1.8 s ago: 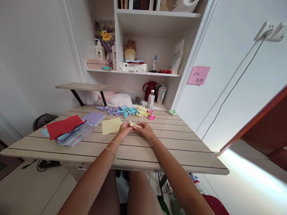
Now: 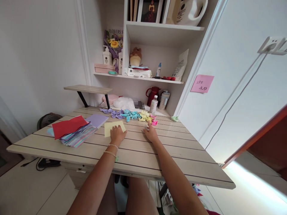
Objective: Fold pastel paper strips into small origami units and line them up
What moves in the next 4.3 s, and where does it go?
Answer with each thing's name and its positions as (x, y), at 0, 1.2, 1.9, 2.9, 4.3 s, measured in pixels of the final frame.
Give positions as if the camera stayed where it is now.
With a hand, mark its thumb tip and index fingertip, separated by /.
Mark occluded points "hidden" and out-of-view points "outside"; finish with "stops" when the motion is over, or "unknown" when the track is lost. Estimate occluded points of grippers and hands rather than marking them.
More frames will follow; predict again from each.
yellow paper sheet: (114, 127) (135, 124) (140, 132) stops
left hand: (126, 131)/(121, 128) (129, 126)/(127, 124) (137, 132)/(137, 128) (137, 130)/(135, 131) (137, 130)/(136, 130)
right hand: (144, 129)/(147, 121) (140, 135)/(141, 122) (143, 128)/(147, 123) (141, 130)/(146, 123) (142, 127)/(142, 130)

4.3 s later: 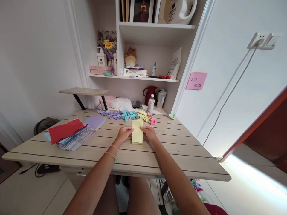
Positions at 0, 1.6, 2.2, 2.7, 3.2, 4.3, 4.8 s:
yellow paper sheet: (137, 131) (137, 130) (136, 129) (136, 129) (134, 126) (140, 122) (142, 123)
left hand: (135, 130)/(134, 130) (134, 129)/(133, 129) (133, 128)/(132, 128) (132, 127)/(131, 127) (131, 126)/(131, 126) (136, 132)/(135, 130) (137, 133)/(137, 130)

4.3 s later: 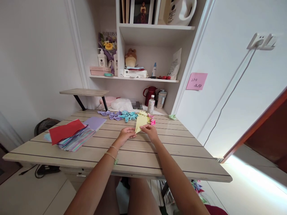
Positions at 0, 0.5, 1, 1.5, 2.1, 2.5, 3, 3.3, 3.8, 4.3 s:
left hand: (137, 133)/(136, 130) (138, 134)/(137, 130) (138, 134)/(137, 131) (139, 136)/(137, 132) (140, 137)/(139, 136) stops
right hand: (141, 128)/(142, 129) (142, 127)/(143, 129) (142, 128)/(143, 128) (141, 128)/(143, 128) (139, 129)/(142, 129) (139, 130)/(144, 123) (139, 130)/(145, 124) (138, 131)/(143, 125) (141, 126)/(141, 128) (144, 125)/(142, 128)

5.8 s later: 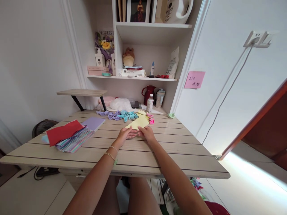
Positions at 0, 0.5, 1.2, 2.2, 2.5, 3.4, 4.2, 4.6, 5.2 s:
yellow paper sheet: (139, 122) (139, 121) (132, 129) (139, 128) (139, 128) (140, 128) (142, 127) (141, 128) (138, 132)
left hand: (132, 127)/(134, 130) (129, 124)/(130, 125) (131, 128)/(130, 125) (137, 133)/(136, 131) (136, 133)/(136, 130) (137, 133)/(136, 132) (137, 133)/(136, 134) (137, 133)/(136, 135) (138, 135)/(137, 134)
right hand: (138, 127)/(139, 129) (141, 125)/(140, 126) (136, 135)/(136, 133) (138, 131)/(137, 130) (138, 130)/(137, 130) (138, 129)/(138, 132) (141, 128)/(141, 129) (140, 129)/(141, 130) (137, 132)/(137, 135)

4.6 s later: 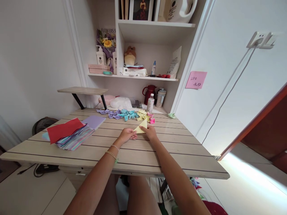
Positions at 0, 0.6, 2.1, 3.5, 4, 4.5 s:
yellow paper sheet: (142, 127) (138, 131) (137, 131) (136, 129) (132, 128) (135, 129)
left hand: (138, 132)/(136, 135) (138, 134)/(137, 133) (138, 131)/(137, 132) (138, 131)/(137, 132) (132, 127)/(133, 128) (136, 129)/(136, 127)
right hand: (140, 128)/(141, 129) (138, 132)/(138, 134) (141, 125)/(144, 129) (142, 124)/(140, 130) (137, 132)/(134, 129) (137, 129)/(136, 125)

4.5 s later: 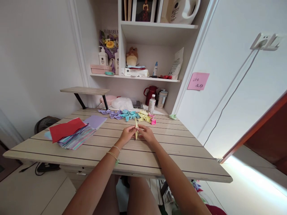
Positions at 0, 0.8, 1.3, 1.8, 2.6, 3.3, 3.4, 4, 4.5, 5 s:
right hand: (138, 129)/(137, 126) (141, 129)/(138, 125) (138, 131)/(134, 128) (139, 131)/(138, 130) (139, 131)/(140, 124) (142, 128)/(142, 127) (142, 129)/(142, 128) (142, 128)/(141, 126) (142, 126)/(143, 124) (142, 126)/(141, 124)

